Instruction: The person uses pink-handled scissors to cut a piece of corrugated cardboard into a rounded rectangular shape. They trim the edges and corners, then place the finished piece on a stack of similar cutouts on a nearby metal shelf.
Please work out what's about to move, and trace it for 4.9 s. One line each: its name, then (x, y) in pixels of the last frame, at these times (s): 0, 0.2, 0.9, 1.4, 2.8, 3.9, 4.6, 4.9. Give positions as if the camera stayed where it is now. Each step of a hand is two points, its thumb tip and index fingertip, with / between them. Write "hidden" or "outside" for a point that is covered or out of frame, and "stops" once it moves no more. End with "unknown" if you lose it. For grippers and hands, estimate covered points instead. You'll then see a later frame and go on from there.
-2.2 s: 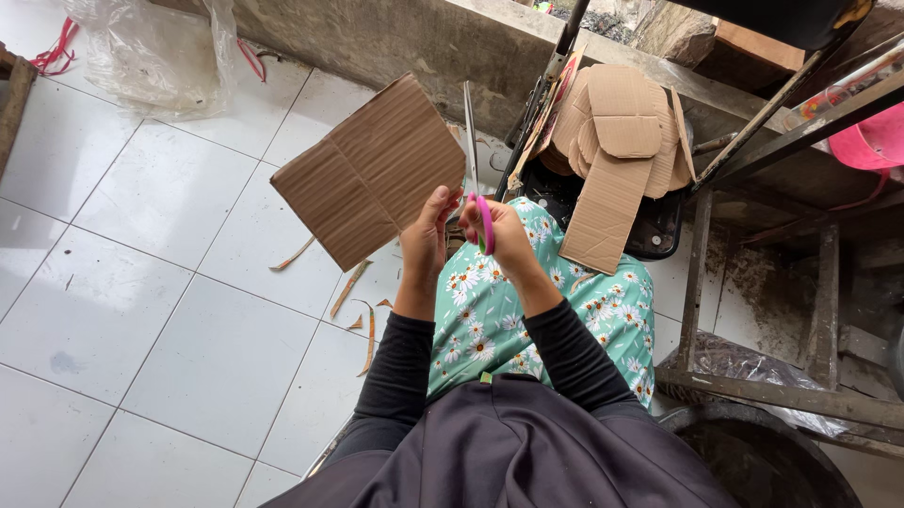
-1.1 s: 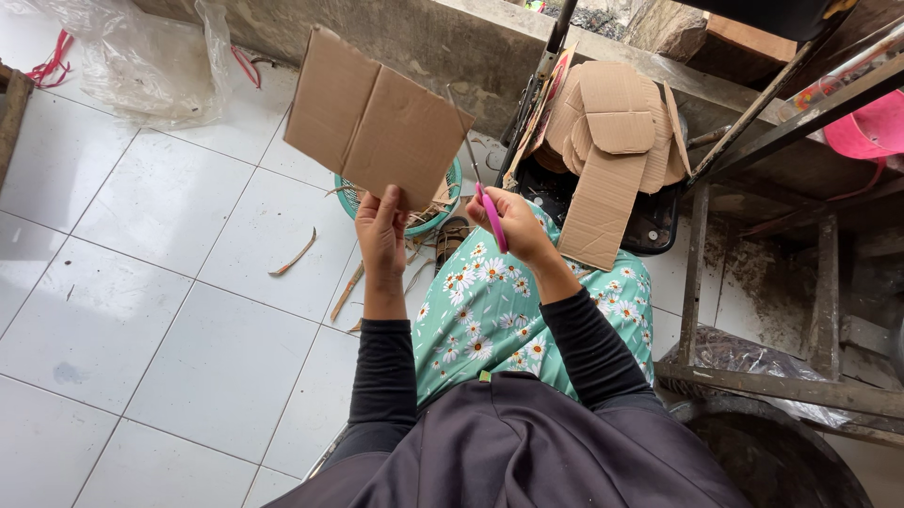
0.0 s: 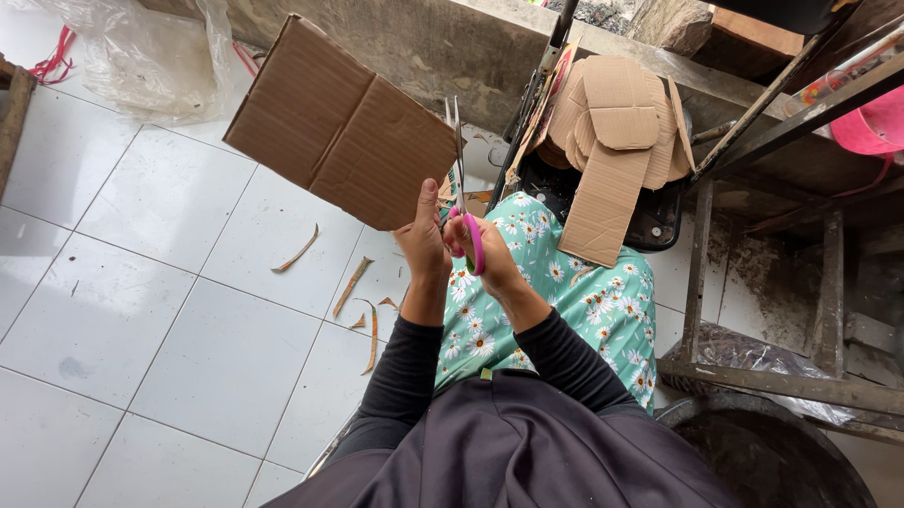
pink-handled scissors: (462, 198) (465, 195) (501, 175) (498, 179) (507, 183) (447, 228) (439, 178) (431, 172)
wide creased cardboard piece: (343, 127) (348, 106) (431, 132) (418, 125) (431, 137) (340, 183) (332, 177) (321, 158)
left hand: (427, 183)/(425, 187) (418, 181)/(409, 168) (424, 223)/(418, 197) (405, 193)/(393, 179) (409, 197)/(394, 181) (412, 190)/(411, 180) (398, 192)/(397, 188) (388, 196)/(387, 187)
right hand: (460, 216)/(449, 238) (462, 215)/(456, 236) (468, 196)/(477, 200) (478, 199)/(468, 196) (499, 199)/(485, 220) (436, 242)/(446, 259) (434, 189)/(437, 214) (423, 188)/(430, 200)

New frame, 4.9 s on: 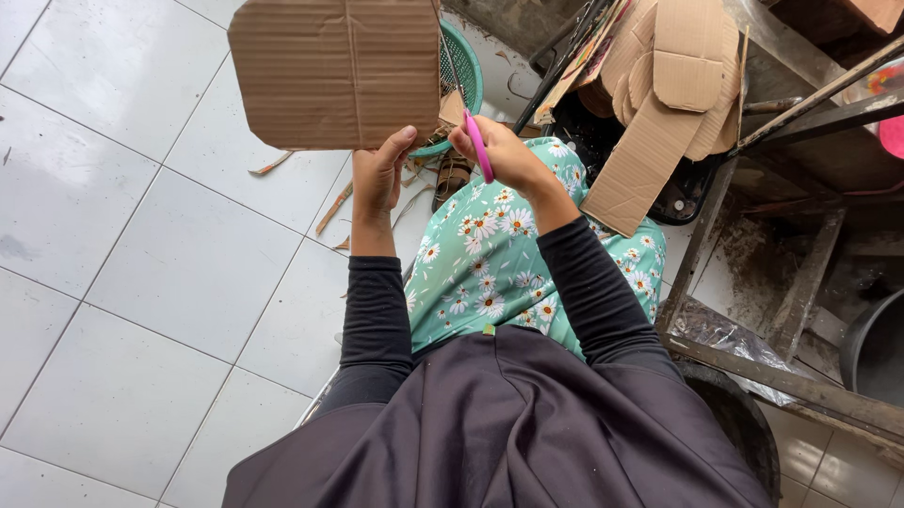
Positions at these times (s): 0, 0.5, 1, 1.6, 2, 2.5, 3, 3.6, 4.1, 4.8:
pink-handled scissors: (465, 113) (467, 118) (488, 115) (471, 126) (460, 146) (498, 119) (539, 129) (515, 166) stops
wide creased cardboard piece: (336, 71) (347, 81) (369, 65) (364, 66) (331, 63) (379, 52) (446, 101) (426, 137) (445, 146) (437, 148)
left hand: (409, 132)/(409, 120) (418, 139)/(422, 130) (403, 135)/(402, 121) (429, 137)/(433, 110) (430, 113)/(427, 115) (446, 125)/(440, 130) (373, 125)/(403, 113) (366, 112)/(380, 136) (390, 119)/(396, 139) (384, 115)/(388, 133)
right hand: (454, 131)/(456, 145) (454, 131)/(457, 155) (478, 136)/(476, 153) (460, 150)/(462, 174) (453, 167)/(443, 184) (484, 140)/(466, 160) (503, 169)/(518, 156) (501, 183)/(491, 186) (501, 185)/(501, 192) (500, 183)/(500, 193)

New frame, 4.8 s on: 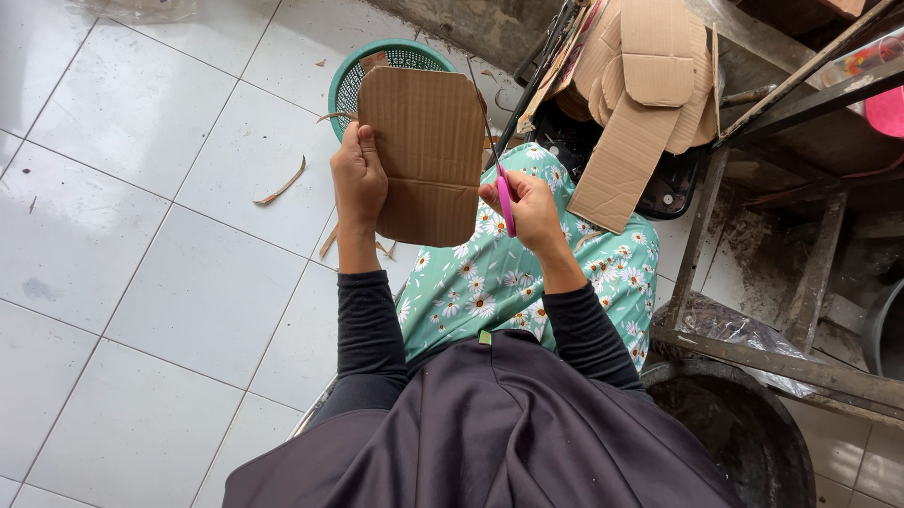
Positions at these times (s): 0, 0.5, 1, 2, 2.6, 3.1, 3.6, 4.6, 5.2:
pink-handled scissors: (497, 162) (500, 163) (488, 185) (491, 201) (488, 208) (483, 204) (485, 205) (502, 149) (469, 140)
wide creased cardboard piece: (421, 155) (418, 162) (409, 169) (411, 176) (413, 182) (421, 188) (430, 195) (416, 118) (350, 87)
left hand: (366, 127)/(372, 144) (363, 126)/(365, 140) (342, 127)/(365, 148) (341, 135)/(358, 153) (355, 132)/(365, 152) (370, 133)/(376, 155) (392, 134)/(390, 160) (387, 162)/(404, 140) (399, 141)/(392, 124)
right hand: (485, 183)/(486, 193) (487, 198)/(508, 207) (475, 225)/(509, 209) (483, 249)/(515, 213) (492, 237)/(519, 238) (475, 242)/(513, 235) (468, 247)/(505, 236) (480, 175)/(506, 188) (453, 160)/(477, 181)

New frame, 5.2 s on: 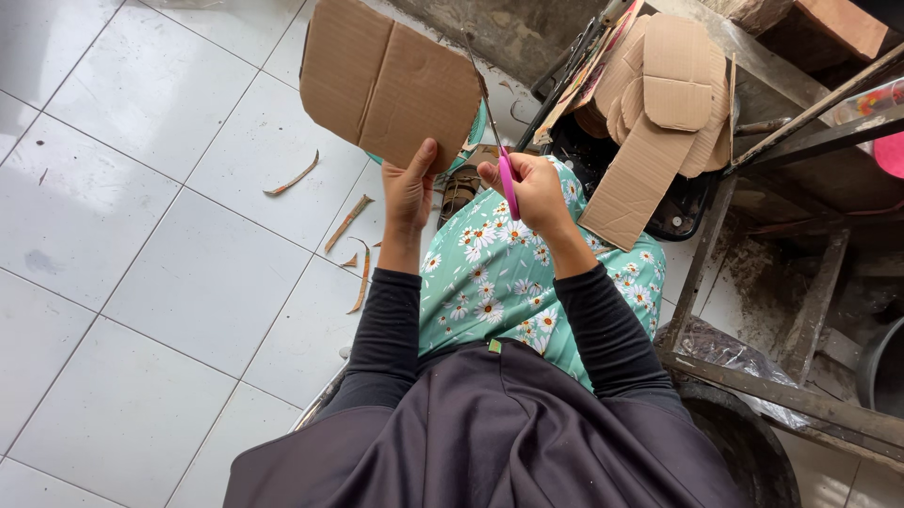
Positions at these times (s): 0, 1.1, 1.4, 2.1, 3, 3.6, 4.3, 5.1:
pink-handled scissors: (499, 148) (485, 144) (477, 145) (585, 193) (662, 274) (635, 240) (634, 185) (430, 223)
wide creased cardboard piece: (390, 85) (378, 89) (372, 91) (473, 97) (720, 83) stops
long cardboard strip: (637, 182) (637, 182) (637, 182) (637, 182) (610, 185) (526, 209) (512, 135) (320, 127)
left hand: (428, 142)/(422, 126) (401, 158)/(398, 135) (395, 160)/(391, 138) (489, 143)/(471, 119) (561, 200)/(552, 192) (428, 180)/(434, 169) (505, 226)/(495, 177) (383, 141)/(372, 131)
right hand: (481, 167)/(501, 189) (465, 178)/(495, 182) (458, 164)/(485, 183) (565, 216)/(558, 224) (634, 281)/(620, 283) (594, 252)/(578, 247) (593, 167)/(592, 174) (428, 249)/(422, 259)

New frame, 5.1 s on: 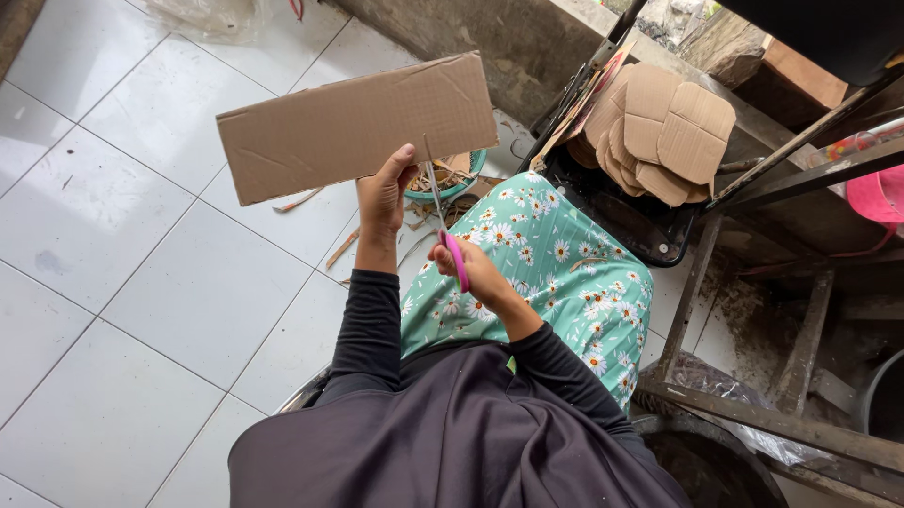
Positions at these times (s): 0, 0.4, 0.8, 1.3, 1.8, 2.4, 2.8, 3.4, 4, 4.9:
pink-handled scissors: (442, 226) (455, 216) (458, 216) (458, 206) (454, 150) (459, 149) (465, 142) (460, 144) (439, 156) (457, 135)
long cardboard strip: (356, 128) (378, 131) (380, 134) (383, 132) (391, 104) (404, 130) (406, 133) (357, 144) (359, 142) (376, 123)
left hand: (406, 149)/(397, 141) (428, 156)/(421, 148) (438, 159)/(432, 156) (436, 154)/(434, 155) (436, 121)/(436, 125) (443, 141)/(441, 145) (450, 145)/(454, 147) (412, 136)/(411, 142) (398, 120)/(410, 141) (405, 129)/(409, 139)
right hand: (439, 247)/(431, 260) (455, 232)/(442, 253) (457, 230)/(444, 252) (454, 225)/(449, 249) (447, 159)/(449, 187) (450, 153)/(453, 178) (456, 137)/(458, 169) (448, 149)/(440, 168) (433, 162)/(428, 179) (452, 144)/(449, 171)

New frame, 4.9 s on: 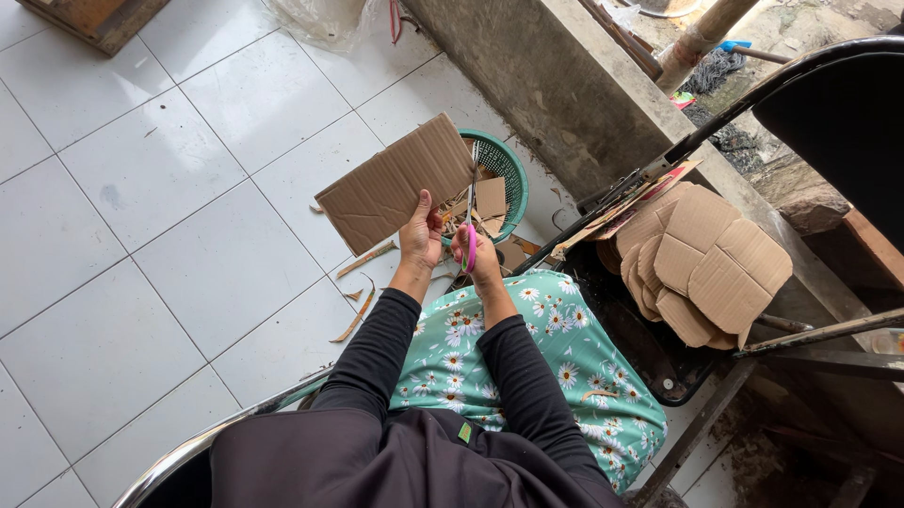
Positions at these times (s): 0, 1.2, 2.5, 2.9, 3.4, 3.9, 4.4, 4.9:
pink-handled scissors: (470, 216) (474, 230) (463, 227) (470, 229) (470, 228) (505, 213) (470, 223) (462, 227)
long cardboard strip: (395, 183) (404, 166) (384, 152) (397, 151) (404, 144) (447, 176) (407, 199) (415, 211)
left hand: (424, 194)/(426, 202) (421, 190)/(419, 199) (376, 170)/(374, 169) (439, 208)/(412, 192) (435, 211)/(410, 187) (432, 244)/(423, 204) (374, 173)/(381, 188) (383, 182)/(388, 194)
right hand: (461, 223)/(453, 245) (467, 228)/(455, 241) (455, 239)/(451, 252) (462, 235)/(453, 251) (461, 236)/(456, 249) (476, 223)/(478, 227) (455, 236)/(448, 244) (453, 236)/(449, 252)

